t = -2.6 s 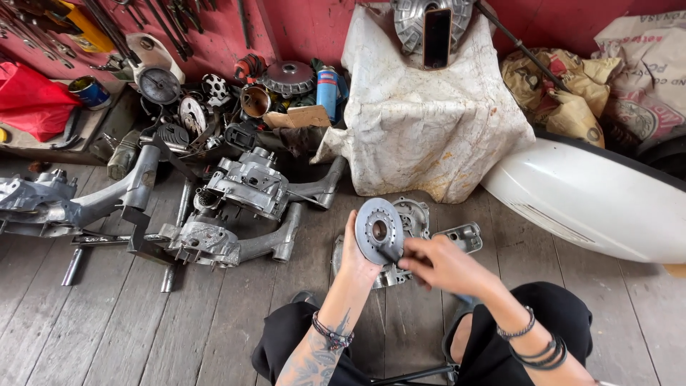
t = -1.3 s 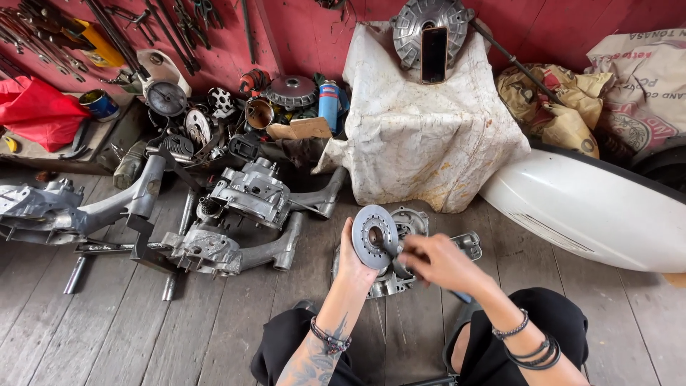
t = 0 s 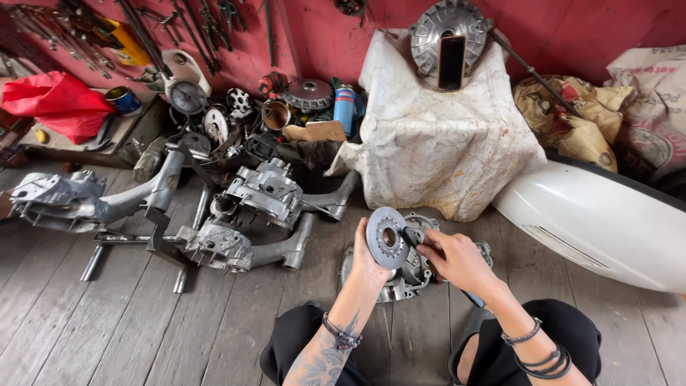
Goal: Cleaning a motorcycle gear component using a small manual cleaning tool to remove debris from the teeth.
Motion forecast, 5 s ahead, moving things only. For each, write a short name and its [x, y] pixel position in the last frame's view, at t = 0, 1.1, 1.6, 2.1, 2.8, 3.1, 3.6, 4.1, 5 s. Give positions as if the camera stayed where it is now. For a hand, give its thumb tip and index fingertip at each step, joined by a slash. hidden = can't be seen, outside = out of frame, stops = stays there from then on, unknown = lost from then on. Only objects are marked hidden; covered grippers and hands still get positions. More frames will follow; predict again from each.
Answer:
round metal clutch gear: [388, 237] [392, 238] [390, 238] [390, 239] [392, 240] [395, 241] [401, 247] [414, 250] [412, 248]
small black cleaning brush: [427, 253] [421, 262] [425, 263] [426, 254] [429, 251] [440, 246] [443, 243] [430, 249] [430, 262]
left hand: [371, 218]/[381, 224] [374, 218]/[382, 221] [381, 220]/[389, 221] [383, 220]/[391, 219] [387, 222]/[395, 220] [387, 227]/[395, 223] [393, 230]/[400, 224] [403, 226]/[406, 232] [401, 228]/[407, 232]
right hand: [422, 249]/[428, 256] [419, 264]/[421, 270] [416, 261]/[420, 266] [423, 253]/[429, 260] [426, 251]/[433, 259] [428, 247]/[436, 256] [430, 236]/[436, 248] [424, 244]/[428, 253] [414, 260]/[420, 269]

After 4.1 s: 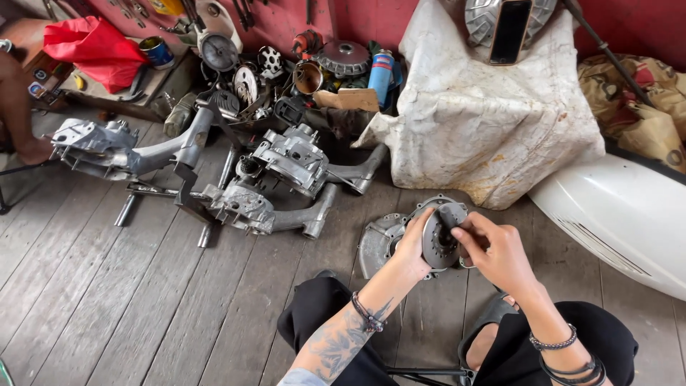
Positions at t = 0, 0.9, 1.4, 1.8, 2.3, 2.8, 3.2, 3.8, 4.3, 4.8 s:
round metal clutch gear: [443, 236] [441, 233] [441, 237] [441, 237] [441, 235] [437, 231] [419, 217] [412, 213] stops
small black cleaning brush: [463, 238] [461, 251] [465, 250] [460, 257] [460, 252] [465, 246] [482, 222] [457, 239] [443, 258] [457, 235]
left hand: [435, 210]/[436, 216] [432, 212]/[436, 216] [437, 212]/[442, 216] [433, 209]/[433, 213] [443, 214]/[445, 213] [429, 209]/[435, 205] [417, 188]/[429, 185] [407, 187]/[424, 180] [391, 192]/[412, 179] [387, 191]/[411, 177]
right hand: [457, 232]/[460, 242] [444, 248]/[449, 257] [450, 243]/[453, 251] [439, 255]/[441, 263] [444, 249]/[447, 258] [453, 252]/[460, 248] [471, 219]/[476, 216] [450, 237]/[453, 240] [435, 253]/[438, 256] [445, 239]/[449, 241]

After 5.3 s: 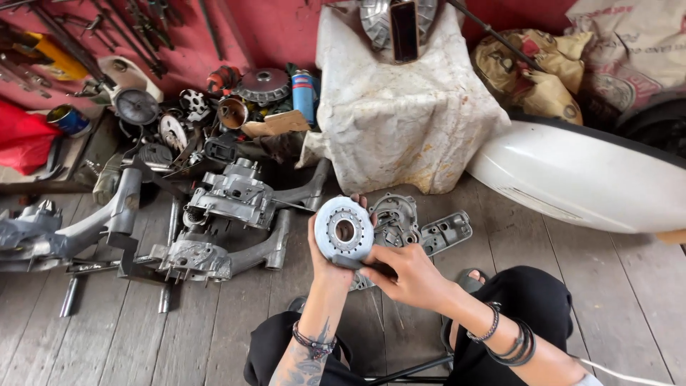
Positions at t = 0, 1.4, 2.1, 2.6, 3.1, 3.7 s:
round metal clutch gear: [344, 231] [384, 204] [393, 215] [401, 218] [401, 218] [412, 211]
small black cleaning brush: [375, 269] [427, 206] [433, 206] [437, 206] [439, 204] [449, 212]
left hand: [312, 211]/[348, 195] [355, 206]/[356, 187] [363, 210]/[370, 210] [373, 224]/[374, 226] [370, 220]/[373, 223] [388, 227]/[390, 231]
right hand: [367, 268]/[370, 268] [412, 201]/[413, 217] [419, 198]/[423, 217] [422, 195]/[424, 215] [424, 195]/[430, 215] [441, 188]/[436, 207]

